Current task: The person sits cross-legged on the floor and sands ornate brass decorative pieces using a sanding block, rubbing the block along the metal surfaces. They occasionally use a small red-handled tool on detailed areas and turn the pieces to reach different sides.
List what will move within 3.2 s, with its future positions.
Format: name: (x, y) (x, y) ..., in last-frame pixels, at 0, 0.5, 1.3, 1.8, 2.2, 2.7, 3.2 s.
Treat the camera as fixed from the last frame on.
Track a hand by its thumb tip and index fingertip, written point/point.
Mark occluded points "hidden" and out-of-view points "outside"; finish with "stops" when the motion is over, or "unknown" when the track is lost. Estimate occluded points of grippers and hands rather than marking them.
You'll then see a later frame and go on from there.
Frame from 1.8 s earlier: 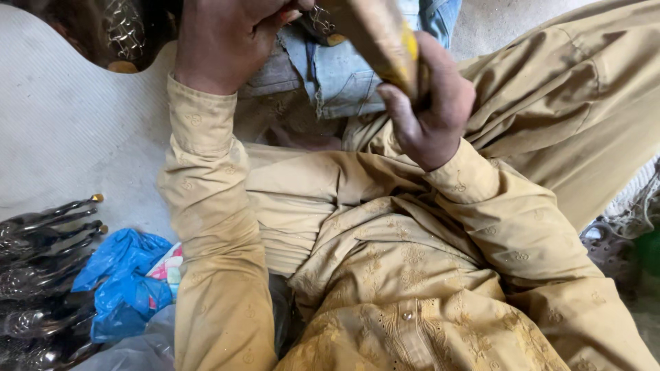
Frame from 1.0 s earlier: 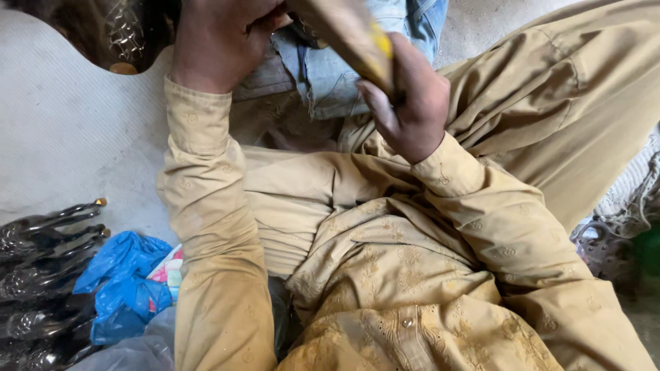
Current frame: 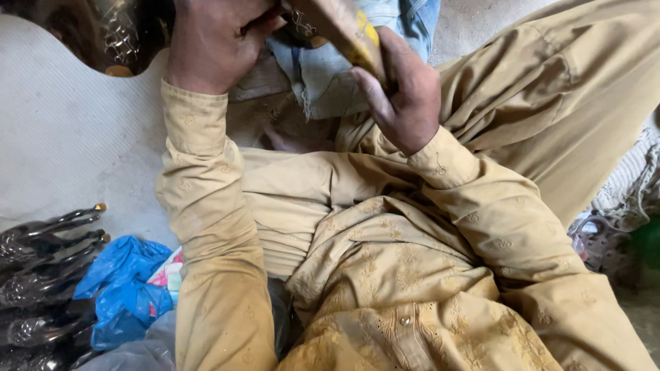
wooden block with yellow mark: (343, 27) (334, 31) (332, 34) (317, 40) (344, 105) (362, 140) (362, 140)
small chisel with red grip: hidden hidden (275, 31) (274, 39) (195, 34) outside outside
large scalloped dark brass dish: (119, 26) (119, 26) (119, 26) (119, 26) (119, 26) outside outside
right hand: (362, 72)/(387, 30) (358, 83)/(381, 38) (354, 87)/(377, 43) (351, 90)/(371, 49) (380, 142)/(384, 107) outside outside

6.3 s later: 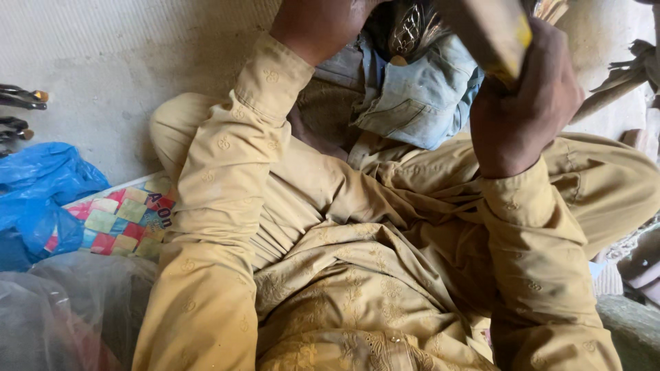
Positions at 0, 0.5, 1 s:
wooden block with yellow mark: (491, 31) (477, 33) (471, 30)
right hand: (524, 67)/(520, 28) (517, 75)/(518, 39) (512, 74)/(508, 40)

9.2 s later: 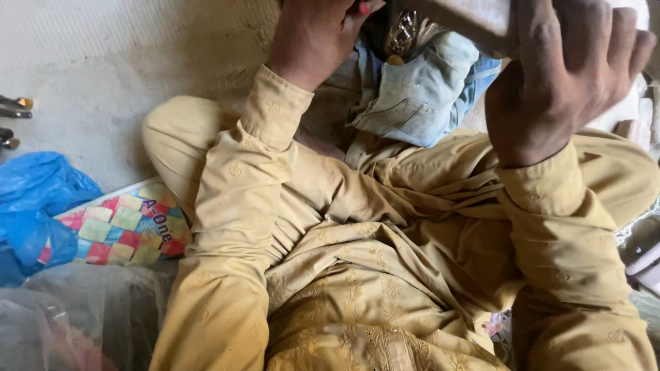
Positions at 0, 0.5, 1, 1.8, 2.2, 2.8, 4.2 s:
wooden block with yellow mark: (476, 19) (440, 29) (440, 40) (436, 37) (441, 44) (452, 76) outside
small chisel with red grip: hidden hidden hidden (350, 23) (343, 21) (329, 16) outside
right hand: (556, 51)/outside (519, 50)/(521, 7) (514, 60)/(516, 13) (519, 58)/(512, 9) (516, 63)/(527, 12) (501, 71)/(526, 36) (456, 64)/(499, 32)

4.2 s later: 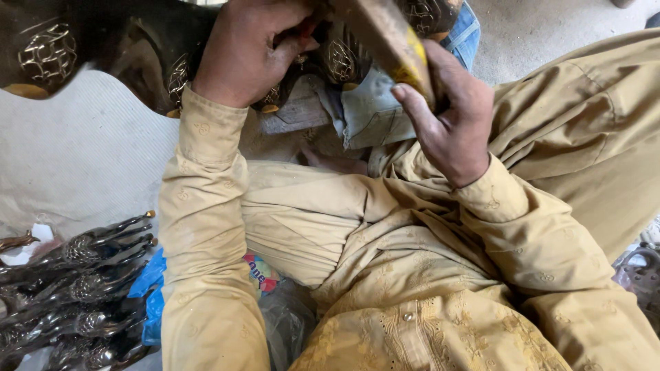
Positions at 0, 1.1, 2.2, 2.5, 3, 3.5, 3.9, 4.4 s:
wooden block with yellow mark: (390, 41) (414, 68) (408, 81) (384, 79) (381, 75) (397, 68) stops
small chisel with red grip: (308, 29) (325, 55) (321, 61) (315, 64) (317, 63) (323, 60) (316, 67) (320, 63)
left hand: (307, 46)/(313, 20) (318, 66)/(331, 44) (323, 70)/(331, 46) (321, 69)/(328, 47) (319, 68)/(327, 39) (326, 70)/(331, 49) (323, 73)/(327, 55) (323, 71)/(330, 47)
right hand: (402, 94)/(426, 55) (402, 112)/(425, 77) (400, 119)/(427, 82) (392, 117)/(415, 83) (393, 116)/(417, 84) (397, 116)/(420, 77) (396, 124)/(421, 89) (391, 117)/(411, 82)

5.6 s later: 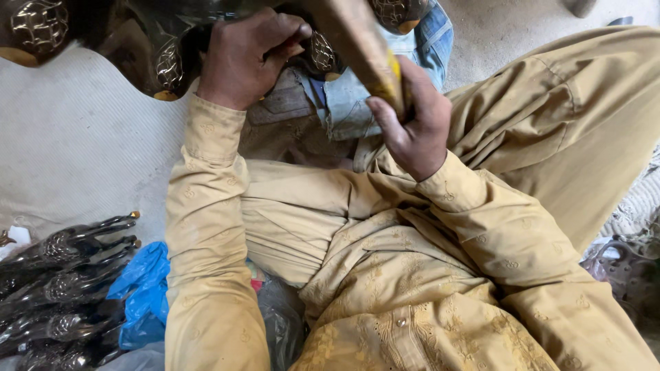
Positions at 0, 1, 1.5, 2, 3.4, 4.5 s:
wooden block with yellow mark: (363, 49) (351, 46) (338, 33) (327, 40) (323, 47) (337, 55)
small chisel with red grip: (292, 42) (294, 41) hidden hidden (289, 57) (292, 61)
left hand: (298, 48)/(299, 27) (303, 47)/(302, 25) (302, 50)/(299, 28) (297, 50)/(297, 37) (291, 51)/(295, 40) (286, 60)/(291, 48)
right hand: (372, 99)/(392, 60) (366, 95)/(386, 53) (366, 98)/(386, 57) (361, 100)/(379, 60) (358, 108)/(378, 64) (360, 109)/(379, 67)

